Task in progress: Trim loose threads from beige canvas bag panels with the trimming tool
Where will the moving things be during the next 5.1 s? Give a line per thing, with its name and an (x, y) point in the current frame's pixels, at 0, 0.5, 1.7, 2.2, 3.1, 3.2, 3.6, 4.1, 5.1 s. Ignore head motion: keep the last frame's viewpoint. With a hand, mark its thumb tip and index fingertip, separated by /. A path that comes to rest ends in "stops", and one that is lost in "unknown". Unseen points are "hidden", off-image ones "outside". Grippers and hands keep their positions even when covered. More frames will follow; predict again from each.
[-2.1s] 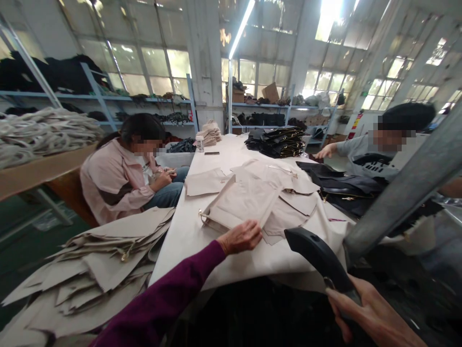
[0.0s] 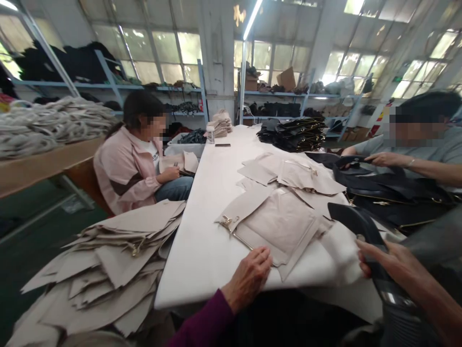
black handheld thread trimmer: (357, 227) (298, 249) (251, 232) (253, 223) (264, 228) (276, 226) (279, 258) (295, 246) (334, 276)
beige canvas bag panel with zipper: (271, 224) (273, 221) (275, 215) (281, 218) (291, 219) (287, 223) (288, 225) (283, 226) (293, 230)
left hand: (270, 268)/(277, 265) (235, 223)/(239, 226) (234, 224)/(236, 222) (237, 223)/(240, 222) (243, 227)/(247, 224) (243, 228)/(248, 225) (243, 232)/(245, 228) (234, 236)/(233, 235) (256, 237)/(254, 237)
right hand: (352, 241)/(362, 256) (306, 280)/(318, 296) (254, 251)/(258, 254) (255, 244)/(261, 251) (265, 245)/(271, 255) (274, 243)/(281, 256) (284, 289)/(293, 298) (295, 269)/(306, 284) (340, 315)/(354, 340)

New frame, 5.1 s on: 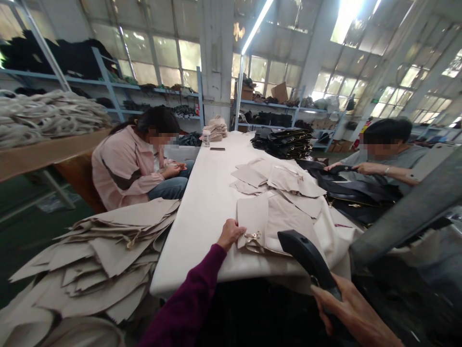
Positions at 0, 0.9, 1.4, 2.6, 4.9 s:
black handheld thread trimmer: (307, 255) (314, 268) (311, 269) (295, 254) hidden
beige canvas bag panel with zipper: (278, 224) (281, 227) (283, 231) (285, 231) (264, 204)
left hand: (246, 230)/(244, 231) (271, 238)/(270, 230) (267, 237)/(266, 231) (269, 242)/(267, 247) (240, 195)/(239, 185)
right hand: (309, 284)/(318, 301) (325, 307)/(332, 322) (322, 306)/(332, 322) (303, 289)/(303, 291) unknown

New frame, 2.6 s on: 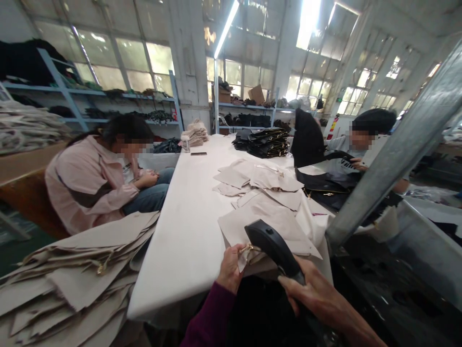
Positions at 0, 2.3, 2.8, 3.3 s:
black handheld thread trimmer: (273, 247) hidden hidden (270, 266)
beige canvas bag panel with zipper: (266, 227) (241, 204) (227, 208) (231, 220)
left hand: (252, 240)/(250, 245) (217, 198)/(216, 188) (237, 235)/(242, 232) (215, 265)/(219, 248)

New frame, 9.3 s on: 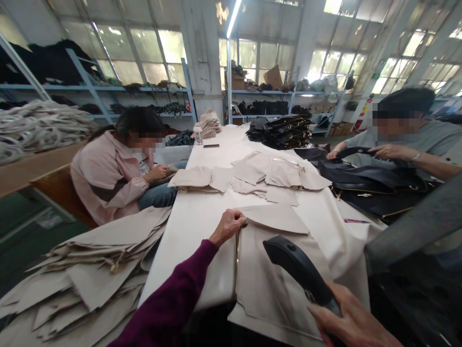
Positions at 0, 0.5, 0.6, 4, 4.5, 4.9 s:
black handheld thread trimmer: hidden (271, 255) (272, 252) outside (334, 341) (329, 319)
beige canvas bag panel with zipper: (278, 270) (282, 276) (284, 277) hidden (210, 204) (237, 249)
left hand: (245, 219)/(246, 226) (244, 229)/(240, 239) (243, 231)/(239, 240) unknown

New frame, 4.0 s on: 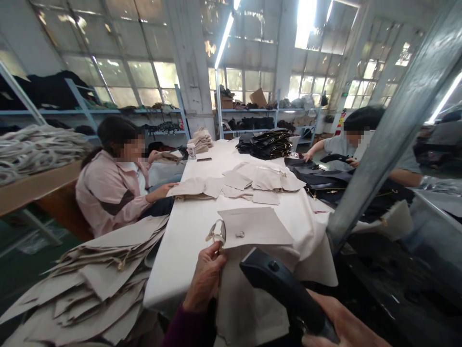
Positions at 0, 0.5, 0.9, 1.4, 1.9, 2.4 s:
black handheld thread trimmer: (282, 284) (283, 273) (284, 266) (286, 259) (282, 230) (269, 230)
beige canvas bag panel with zipper: hidden (202, 185) (226, 238) stops

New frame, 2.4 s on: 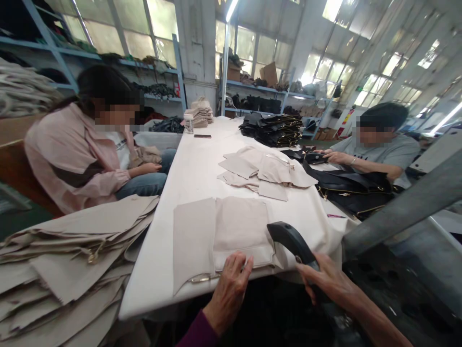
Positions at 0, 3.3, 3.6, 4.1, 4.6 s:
black handheld thread trimmer: (292, 241) (237, 277) (231, 272) (241, 265) (241, 234)
beige canvas bag panel with zipper: (227, 236) (235, 229) (239, 231) (243, 231) (238, 235)
left hand: (244, 273)/(256, 260) (205, 228)/(209, 217) (207, 229)/(211, 218) (209, 230)/(212, 218) (211, 232)/(212, 212)
right hand: (297, 265)/(307, 281) (247, 319)/(245, 314) (245, 317)/(240, 309) (247, 303)/(247, 302) (243, 262)/(255, 273)

